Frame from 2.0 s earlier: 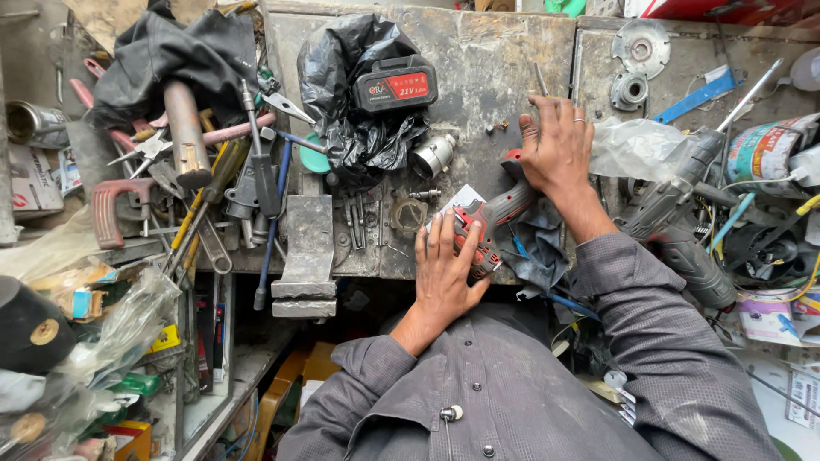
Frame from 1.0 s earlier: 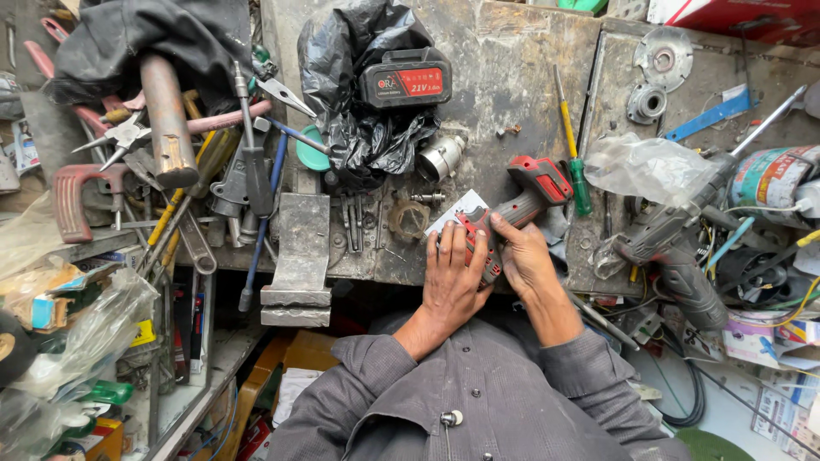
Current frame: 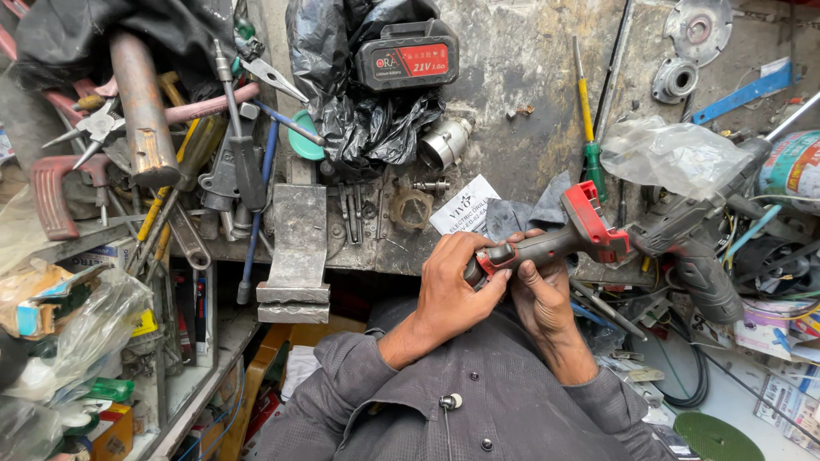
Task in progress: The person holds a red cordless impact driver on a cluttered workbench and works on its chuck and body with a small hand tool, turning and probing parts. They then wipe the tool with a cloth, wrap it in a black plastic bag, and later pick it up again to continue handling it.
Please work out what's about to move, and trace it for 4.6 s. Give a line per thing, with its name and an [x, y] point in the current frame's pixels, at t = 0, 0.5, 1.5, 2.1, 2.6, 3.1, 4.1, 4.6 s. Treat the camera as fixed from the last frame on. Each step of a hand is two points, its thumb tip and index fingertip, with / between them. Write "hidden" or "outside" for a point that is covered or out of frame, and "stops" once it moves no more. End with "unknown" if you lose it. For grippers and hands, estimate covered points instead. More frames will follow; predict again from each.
red cordless impact driver: [541, 246] [543, 241] [521, 227] [526, 241] [527, 237] [525, 228] [521, 220] [524, 218]
left hand: [505, 272]/[492, 248] [513, 285]/[487, 230] [484, 239]/[475, 209] [495, 270]/[487, 221] [493, 270]/[489, 214] [497, 255]/[489, 208] [489, 241]/[481, 197] [489, 235]/[487, 193]
right hand: [525, 266]/[530, 233] [548, 245]/[540, 221] [513, 269]/[538, 243] [513, 260]/[528, 217] [518, 242]/[528, 216] [520, 233]/[525, 212] [530, 227]/[520, 204] [481, 244]/[504, 204]

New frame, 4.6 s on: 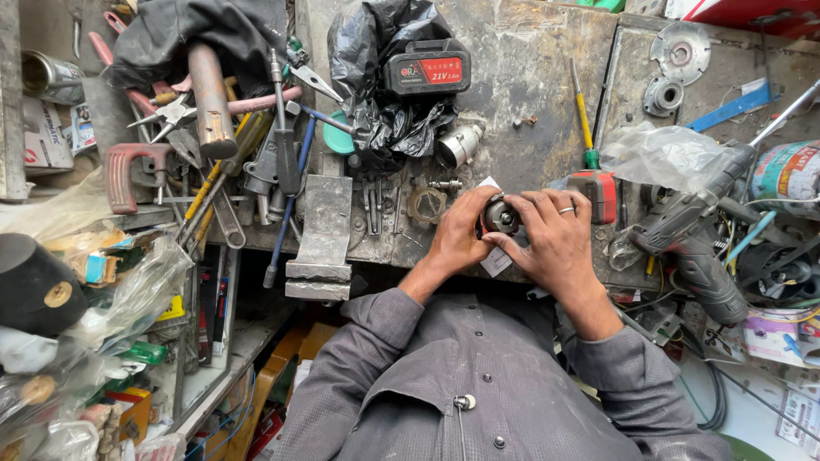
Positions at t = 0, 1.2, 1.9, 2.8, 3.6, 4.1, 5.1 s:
red cordless impact driver: [532, 211] [527, 215] [523, 216] [538, 220] [557, 211] [547, 209] [540, 206]
left hand: [499, 232]/[497, 191] [503, 231]/[500, 189] [504, 231]/[497, 190] [505, 228]/[498, 188] [506, 226]/[497, 188] [506, 229]/[496, 181] [496, 208]/[469, 158]
right hand: [492, 234]/[513, 196] [507, 236]/[509, 211] [500, 225]/[509, 217] [510, 221]/[517, 201] [555, 230]/[597, 185] [567, 227]/[598, 175] [550, 231]/[562, 179]

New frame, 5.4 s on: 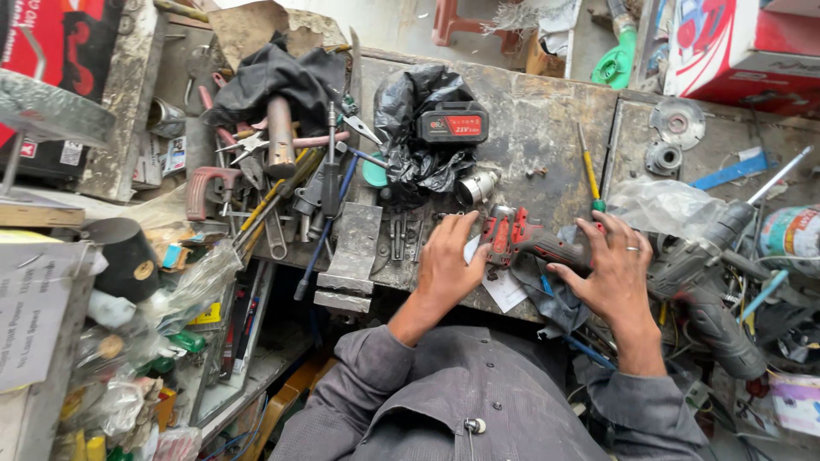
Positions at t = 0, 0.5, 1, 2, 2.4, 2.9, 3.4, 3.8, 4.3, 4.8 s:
black and red 21V battery pack: [452, 124] [452, 124] [443, 117] [566, 175] [571, 177] stops
silver metal gear housing: [477, 187] [477, 187] [477, 187] [492, 178] [489, 180] [504, 281] [504, 312] [501, 319] [499, 333] [500, 337]
left hand: [483, 246]/[470, 208] [433, 189]/[428, 149] [405, 223]/[395, 191] [497, 189]/[494, 168] [511, 166]/[495, 165] [481, 248]/[510, 255] [474, 282]/[507, 290] [482, 298]/[499, 303] [487, 302]/[502, 319] [487, 295]/[512, 326]
right hand: [553, 270]/[583, 222] [507, 200]/[517, 164] [439, 145]/[432, 86] [544, 200]/[594, 158] [554, 195]/[605, 151] [490, 305]/[521, 246] [491, 333]/[515, 276] [492, 340]/[515, 285] [486, 352]/[514, 299] [486, 357]/[512, 303]

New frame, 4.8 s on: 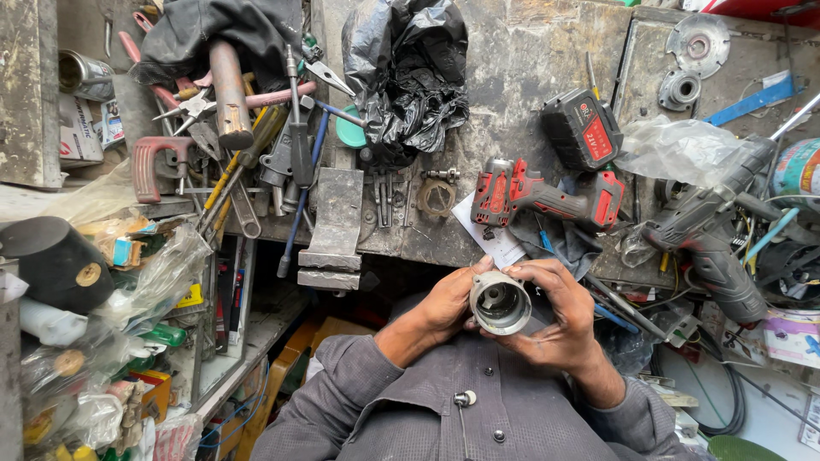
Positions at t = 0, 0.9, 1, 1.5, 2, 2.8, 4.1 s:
silver metal gear housing: [500, 302] [505, 302] [506, 303] [502, 303] [500, 302] [540, 160] [503, 116]
left hand: [484, 257]/[511, 287] [482, 256]/[502, 282] [480, 262]/[502, 283] [479, 261]/[497, 283] [486, 259]/[503, 283] [450, 239]/[458, 247] [435, 167]/[424, 127]
right hand: [487, 327]/[514, 271] [490, 324]/[520, 267] [491, 324]/[519, 269] [488, 325]/[516, 269] [489, 324]/[515, 272] [539, 185]/[562, 132] [482, 131]/[515, 89]

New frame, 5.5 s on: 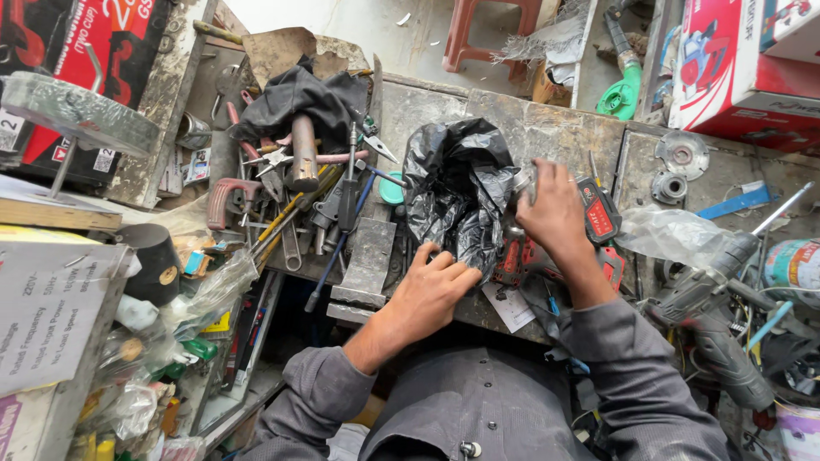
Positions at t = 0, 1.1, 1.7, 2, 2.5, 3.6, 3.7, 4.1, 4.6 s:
smooth black plastic bag: [459, 160] [476, 165] [479, 160] [475, 158] [472, 153] [480, 179] [480, 181] [468, 186] [347, 275]
crinkled black plastic bag: [455, 228] [461, 235] [457, 236] [463, 232] [465, 232] [639, 304] [649, 306] [636, 294] [522, 202]
left hand: [451, 287]/[472, 276] [427, 194]/[436, 157] [440, 190]/[459, 174] [437, 191]/[445, 173] [434, 193]/[455, 185] [428, 192]/[439, 165] [426, 200]/[439, 172] [411, 230]/[429, 199] [230, 300]/[255, 276]
right hand: [522, 188]/[535, 153] [500, 243]/[489, 232] [463, 246]/[467, 173] [471, 212]/[478, 183] [473, 233]/[509, 173] [740, 277]/[707, 289] [748, 286]/[719, 296] [729, 289]/[700, 294] [598, 195]/[590, 199]

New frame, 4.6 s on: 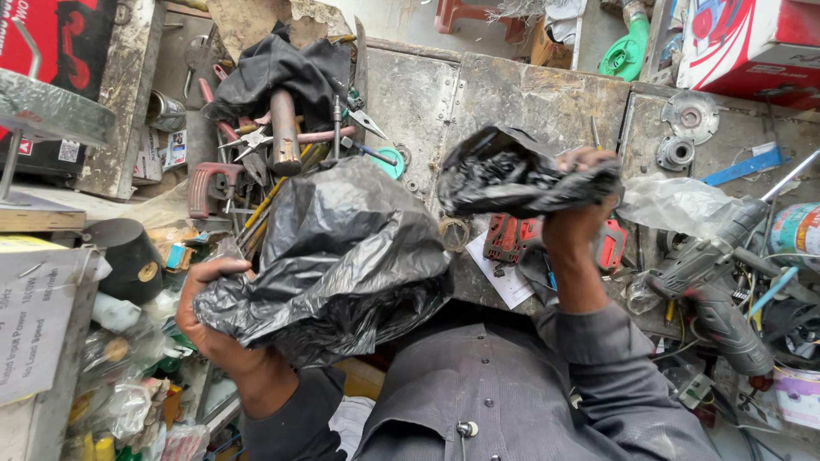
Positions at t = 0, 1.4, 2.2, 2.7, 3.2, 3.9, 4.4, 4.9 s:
smooth black plastic bag: [336, 262] [370, 352] [338, 325] [284, 297] [306, 300] hidden hidden hidden
crinkled black plastic bag: [519, 175] [445, 175] [445, 175] [445, 175] [448, 167] [489, 172] [490, 192] [490, 192]
small steel anvil shaft: hidden hidden hidden hidden hidden [498, 240] [522, 263] [724, 225]
left hand: [212, 295]/[240, 266] [381, 373]/[354, 334] [332, 323]/[327, 306] [296, 296]/[261, 279] [319, 305]/[288, 292] [406, 318]/[399, 302] [461, 336]/[468, 309] [455, 269]/[459, 244]
right hand: [601, 165]/[592, 169] [404, 374]/[372, 338] [646, 268]/[652, 255] [476, 252]/[459, 232] [478, 222]/[462, 207] [508, 252]/[515, 211] [528, 281]/[537, 248] [712, 230]/[738, 211]

